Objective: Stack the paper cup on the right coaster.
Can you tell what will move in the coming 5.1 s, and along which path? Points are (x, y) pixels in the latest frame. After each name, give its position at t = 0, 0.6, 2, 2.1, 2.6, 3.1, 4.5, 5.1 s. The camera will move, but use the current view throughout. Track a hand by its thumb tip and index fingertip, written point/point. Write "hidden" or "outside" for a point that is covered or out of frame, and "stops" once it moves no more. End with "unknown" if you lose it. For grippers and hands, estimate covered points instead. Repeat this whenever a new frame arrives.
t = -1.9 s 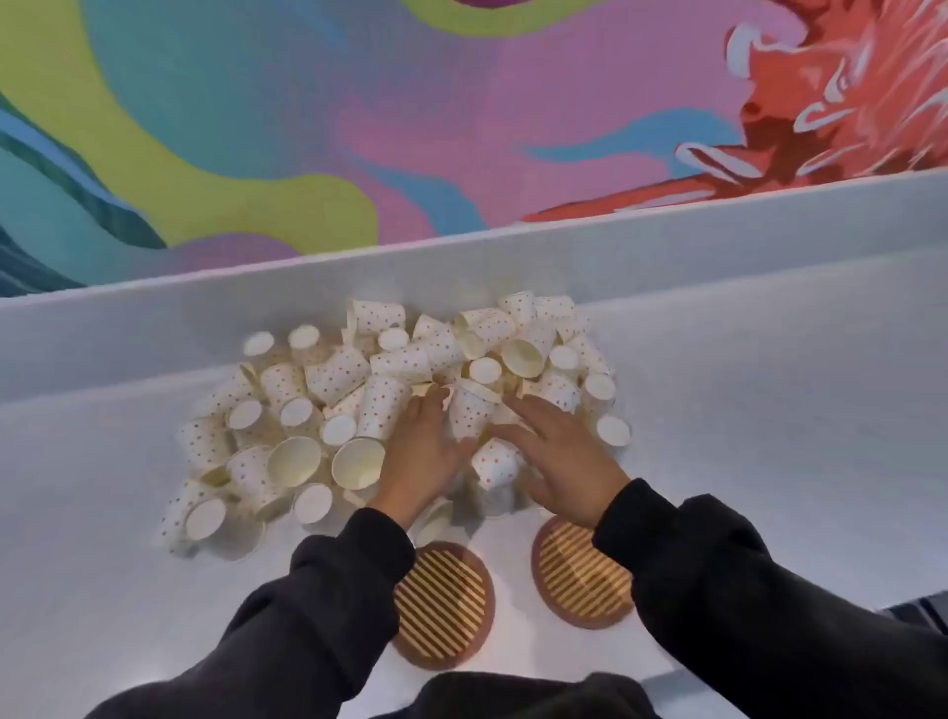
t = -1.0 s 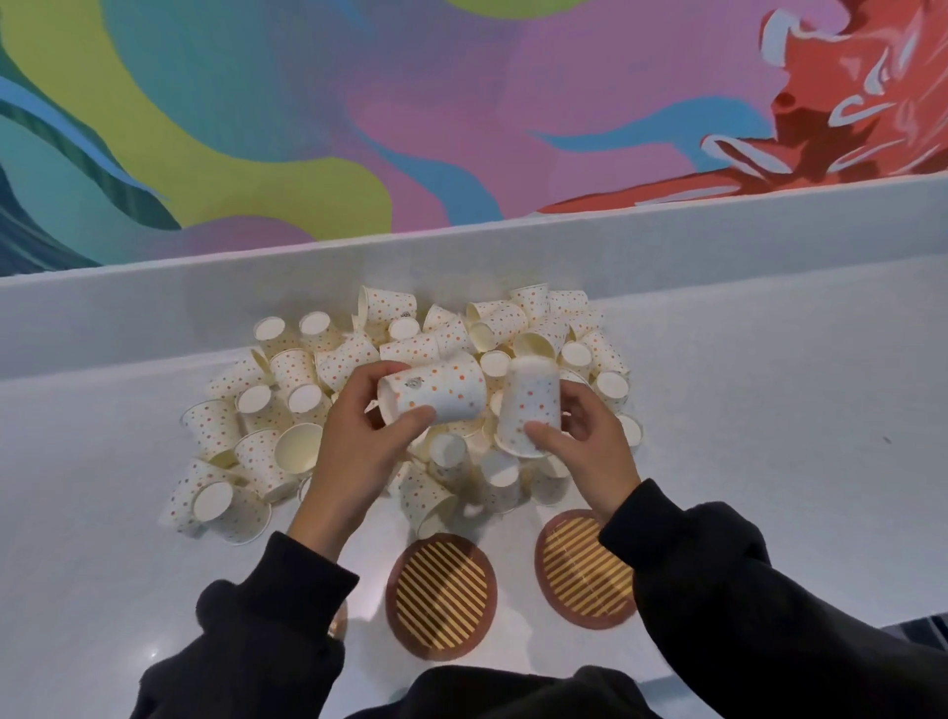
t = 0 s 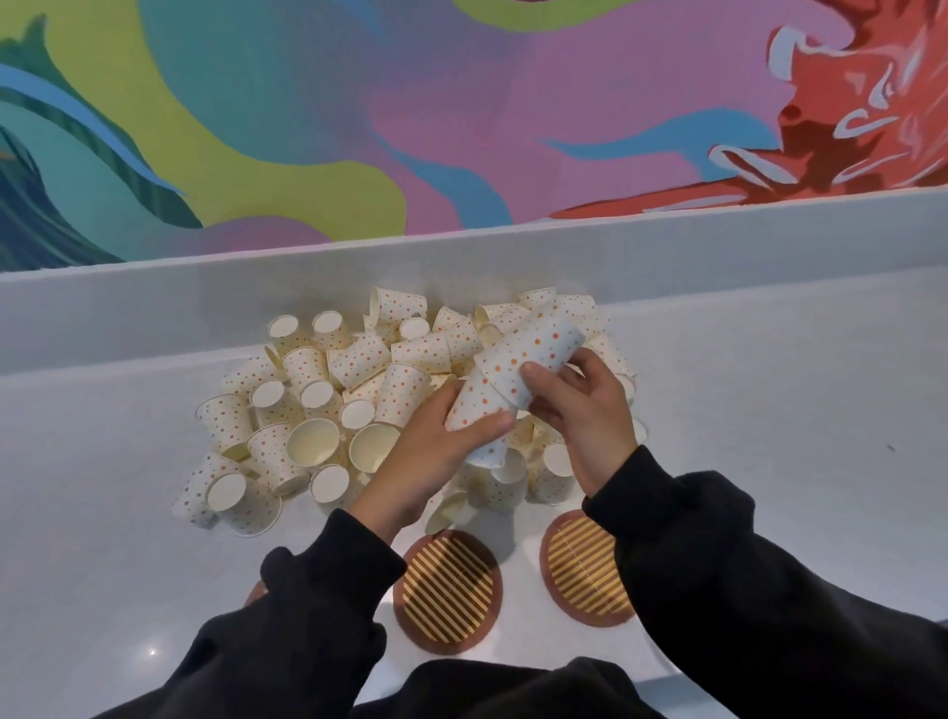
polka-dot paper cup: (481, 415) (518, 453) hidden hidden hidden hidden hidden hidden
polka-dot paper cup: (530, 357) (525, 411) (605, 553) (607, 551) (608, 554) (608, 554) hidden hidden
polka-dot paper cup: (505, 479) (505, 479) (505, 479) (505, 479) (505, 479) (537, 465) (607, 548) hidden
polka-dot paper cup: (552, 471) (552, 471) (552, 471) (552, 471) (552, 471) (572, 463) (659, 508) (611, 548)
left hand: (510, 407)/(491, 384) (519, 417)/(531, 401) (608, 593)/(601, 522) (593, 587)/(595, 514) (515, 485)/(513, 435) (553, 484)/(535, 435) (631, 583)/(620, 512) (620, 586)/(616, 523)
right hand: (524, 372)/(540, 349) (524, 429)/(535, 391) (601, 588)/(610, 531) (601, 589)/(612, 529) (603, 479)/(607, 449) (561, 478)/(572, 447) (679, 525)/(694, 479) (612, 571)/(621, 516)

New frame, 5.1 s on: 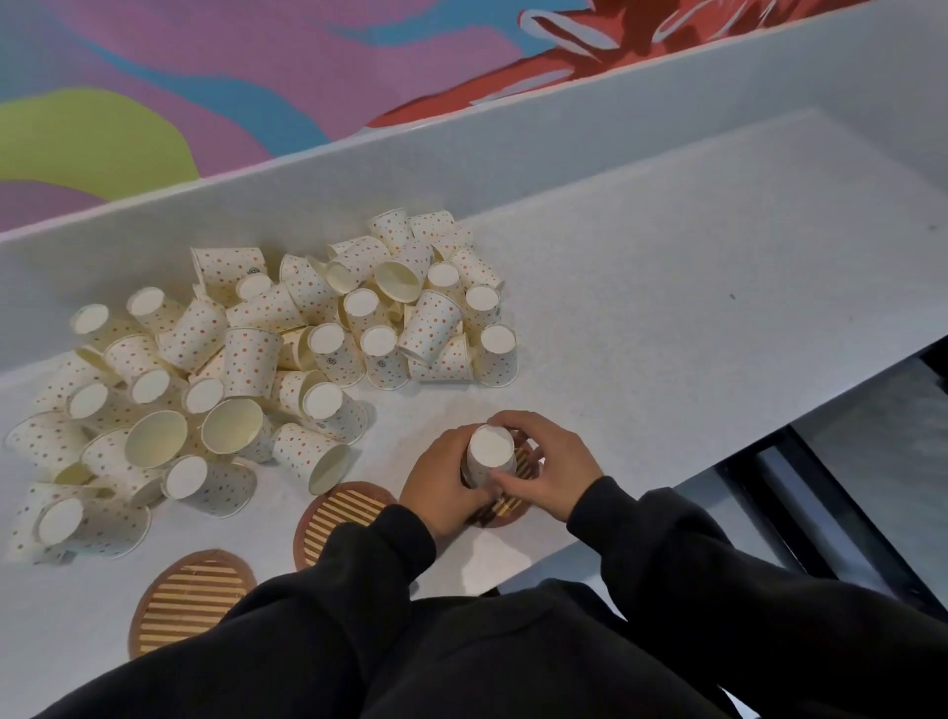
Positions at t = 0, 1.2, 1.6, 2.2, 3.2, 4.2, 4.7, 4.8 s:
polka-dot paper cup: (430, 325) (441, 312) (472, 395) (492, 458) hidden hidden hidden hidden
polka-dot paper cup: (496, 351) (498, 353) (543, 372) (565, 369) (489, 456) stops
polka-dot paper cup: (382, 354) (382, 354) (382, 354) (382, 354) (382, 354) (397, 375) (430, 359) (453, 360)
polka-dot paper cup: (443, 360) (443, 360) (443, 360) (443, 360) (443, 360) (437, 375) (480, 363) (492, 357)
left hand: (505, 486)/(492, 431) (447, 344)/(418, 300) (471, 417)/(464, 360) (500, 475)/(498, 423) (495, 489)/(474, 438) (392, 390)/(391, 360) (439, 368)/(420, 325) (456, 373)/(439, 323)
right hand: (490, 475)/(492, 423) (493, 357)/(508, 329) (542, 376)/(558, 345) (570, 379)/(594, 337) (486, 473)/(492, 421) (438, 392)/(433, 353) (470, 386)/(472, 352) (477, 375)/(485, 344)

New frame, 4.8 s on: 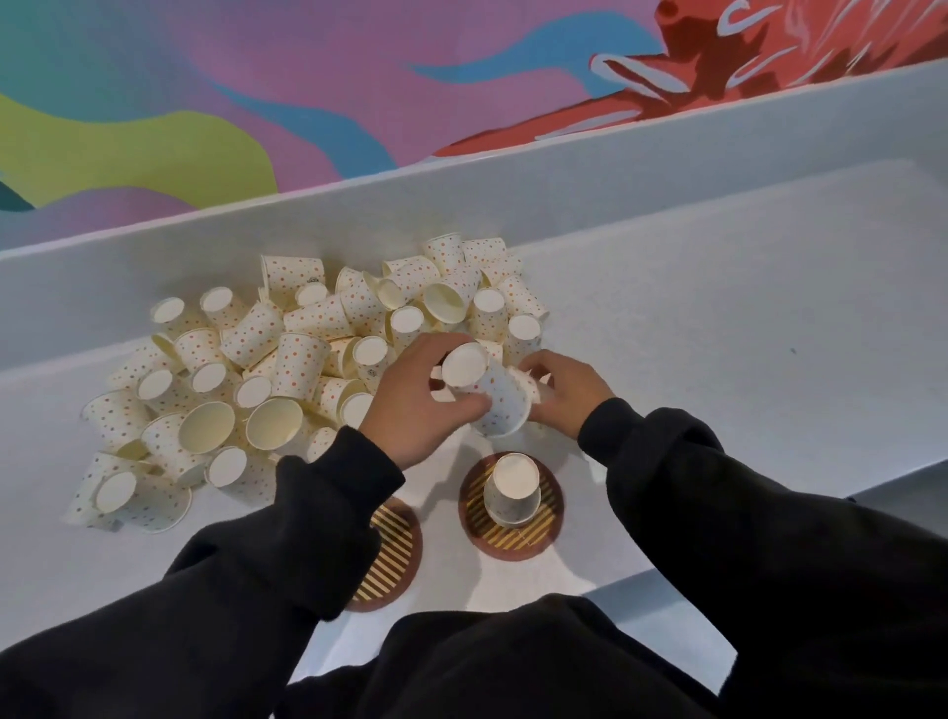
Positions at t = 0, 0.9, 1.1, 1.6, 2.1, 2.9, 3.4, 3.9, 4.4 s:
polka-dot paper cup: (486, 387) (515, 485) (507, 499) hidden hidden hidden hidden hidden hidden
polka-dot paper cup: (526, 387) (564, 408) (520, 457) (510, 482) (511, 481) (512, 487) (512, 487) hidden hidden
polka-dot paper cup: (473, 353) (473, 353) (473, 353) (473, 353) (473, 353) (484, 352) (492, 350) (522, 457) (516, 480)
polka-dot paper cup: (521, 336) (521, 336) (521, 336) (521, 336) (521, 336) (521, 338) (534, 360) (558, 392) (572, 374)
left hand: (487, 400)/(476, 349) (538, 507)/(521, 454) (538, 516)/(526, 460) (523, 526)/(512, 460) (522, 526)/(508, 456) (459, 382)/(475, 335) (513, 381)/(482, 333) (540, 491)/(527, 421) (534, 514)/(521, 454)
right hand: (509, 403)/(521, 372) (565, 426)/(590, 376) (519, 482)/(540, 423) (511, 507)/(527, 453) (512, 505)/(527, 453) (511, 352)/(536, 302) (526, 375)/(536, 336) (550, 401)/(571, 370) (570, 384)/(588, 347)

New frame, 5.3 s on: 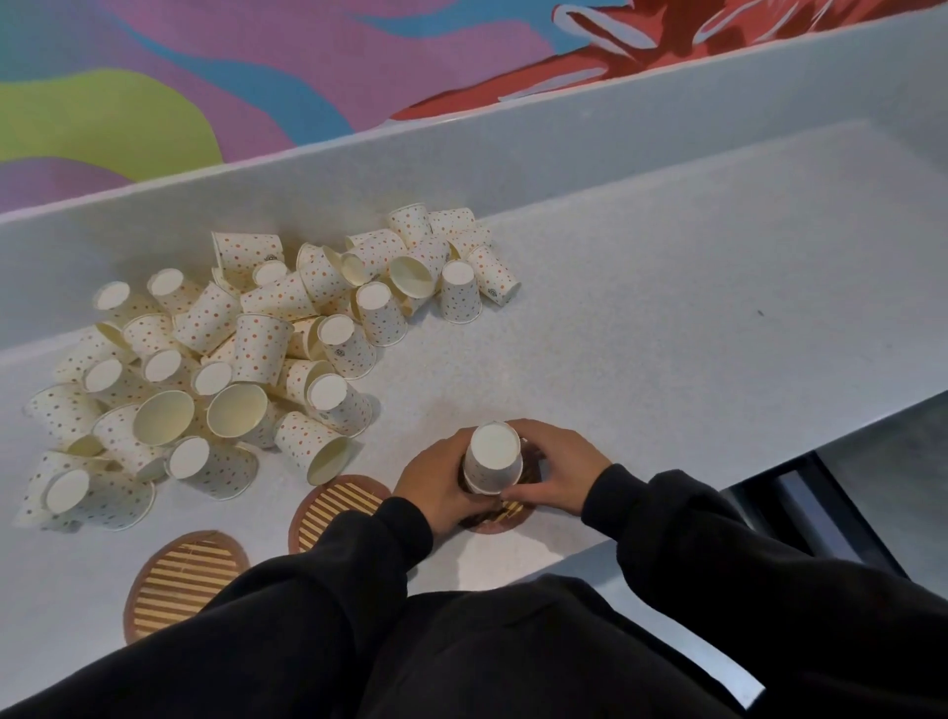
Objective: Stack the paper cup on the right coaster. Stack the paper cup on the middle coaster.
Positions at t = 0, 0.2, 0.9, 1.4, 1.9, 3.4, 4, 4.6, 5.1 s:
polka-dot paper cup: (314, 446) (314, 446) (314, 446) (314, 446) (313, 444) (329, 525) hidden hidden hidden
polka-dot paper cup: (339, 402) (339, 402) (339, 402) (339, 402) (331, 399) (305, 489) (326, 520) (339, 515) (333, 519)
left hand: (514, 499)/(495, 433) (512, 499)/(492, 432) (358, 422)/(354, 396) (310, 458)/(304, 439) (317, 445)/(298, 449) (344, 546)/(320, 488) (345, 551)/(326, 489) (356, 550)/(335, 487) (189, 484)/(164, 454)
right hand: (497, 492)/(491, 428) (496, 492)/(492, 426) (499, 358)/(471, 316) (321, 423)/(330, 374) (324, 432)/(349, 387) (310, 508)/(325, 454) (328, 553)/(329, 488) (344, 547)/(351, 487) (317, 458)/(305, 414)

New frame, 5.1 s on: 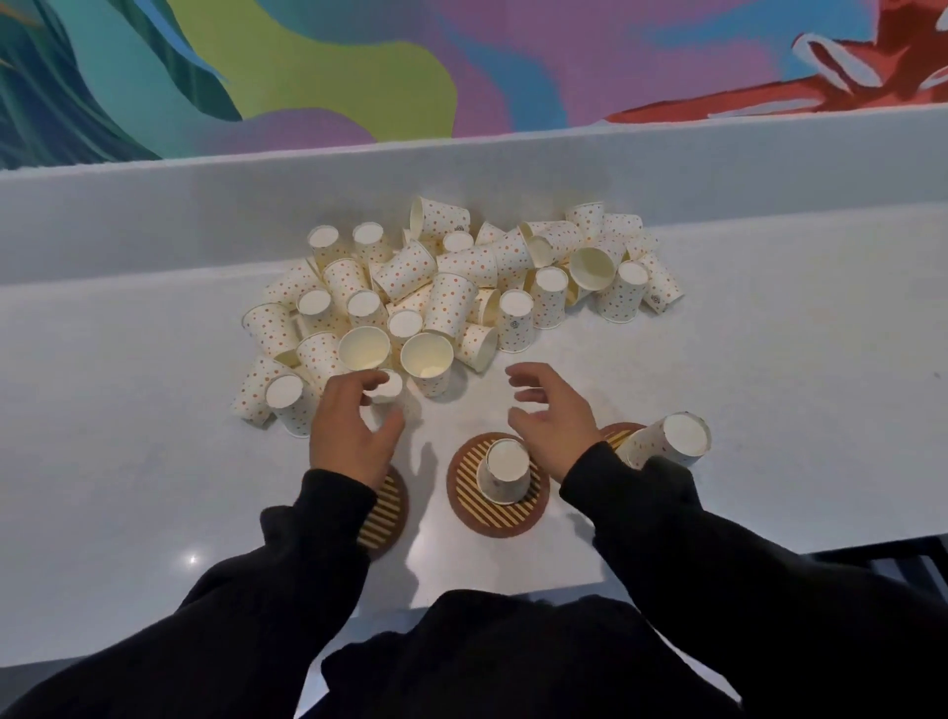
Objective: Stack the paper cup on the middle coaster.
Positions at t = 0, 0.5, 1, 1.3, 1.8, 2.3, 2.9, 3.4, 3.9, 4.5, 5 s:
polka-dot paper cup: (385, 393) (405, 426) (506, 441) (507, 466) (514, 478) hidden hidden hidden hidden hidden hidden
polka-dot paper cup: (428, 362) (450, 376) (516, 371) (538, 362) (511, 404) (508, 463) (505, 468) (505, 473) (505, 473) (505, 473) hidden
polka-dot paper cup: (449, 305) (449, 305) (449, 305) (449, 305) (449, 305) (449, 305) (449, 305) (449, 305) (456, 300) (492, 419) (507, 466)
polka-dot paper cup: (476, 345) (476, 345) (476, 345) (476, 345) (476, 345) (476, 345) (476, 345) (476, 345) (482, 351) (520, 367) (554, 367)
left hand: (397, 408)/(384, 377) (420, 435)/(401, 416) (521, 457)/(500, 401) (524, 488)/(508, 433) (538, 431)/(507, 373) (533, 480)/(514, 438) (525, 500)/(512, 437) (445, 337)/(422, 300) (463, 323)/(429, 286) (495, 441)/(478, 381) (521, 485)/(511, 431)
right hand: (512, 411)/(509, 370) (455, 398)/(455, 395) (534, 382)/(535, 388) (550, 377)/(551, 378) (541, 402)/(530, 402) (532, 429)/(523, 430) (521, 441)/(518, 437) (472, 369)/(481, 332) (481, 368)/(484, 334) (508, 391)/(532, 370) (538, 386)/(566, 364)

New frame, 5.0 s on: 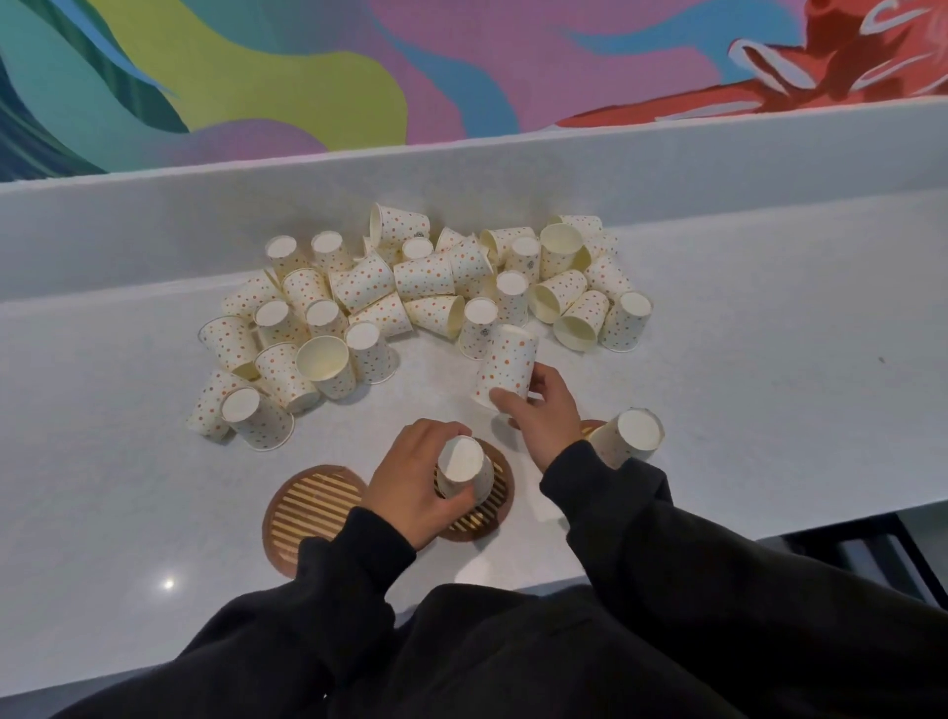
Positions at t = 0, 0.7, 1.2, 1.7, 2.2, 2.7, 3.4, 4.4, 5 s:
polka-dot paper cup: (507, 368) (465, 461) (466, 466) (464, 472) (464, 472) (464, 472) hidden hidden hidden
polka-dot paper cup: (370, 350) (370, 350) (370, 350) (392, 366) (414, 382) (450, 424) (465, 480) hidden hidden
polka-dot paper cup: (478, 325) (478, 325) (478, 325) (478, 325) (477, 361) (487, 329) (483, 427) (464, 478) (464, 478)
polka-dot paper cup: (256, 417) (256, 417) (256, 417) (256, 417) (256, 417) (256, 417) (256, 417) (256, 417) (278, 437)
left hand: (477, 486)/(467, 433) (471, 500)/(452, 445) (464, 502)/(454, 439) (367, 358)/(363, 308) (419, 393)/(409, 353) (455, 445)/(452, 388) (485, 495)/(467, 445) (420, 472)/(400, 418) (289, 450)/(271, 421)
right hand: (493, 387)/(521, 364) (462, 493)/(475, 435) (478, 513)/(482, 432) (459, 325)/(474, 281) (483, 360)/(468, 331) (480, 314)/(475, 275) (478, 435)/(471, 378) (420, 459)/(425, 380) (326, 376)/(312, 362)

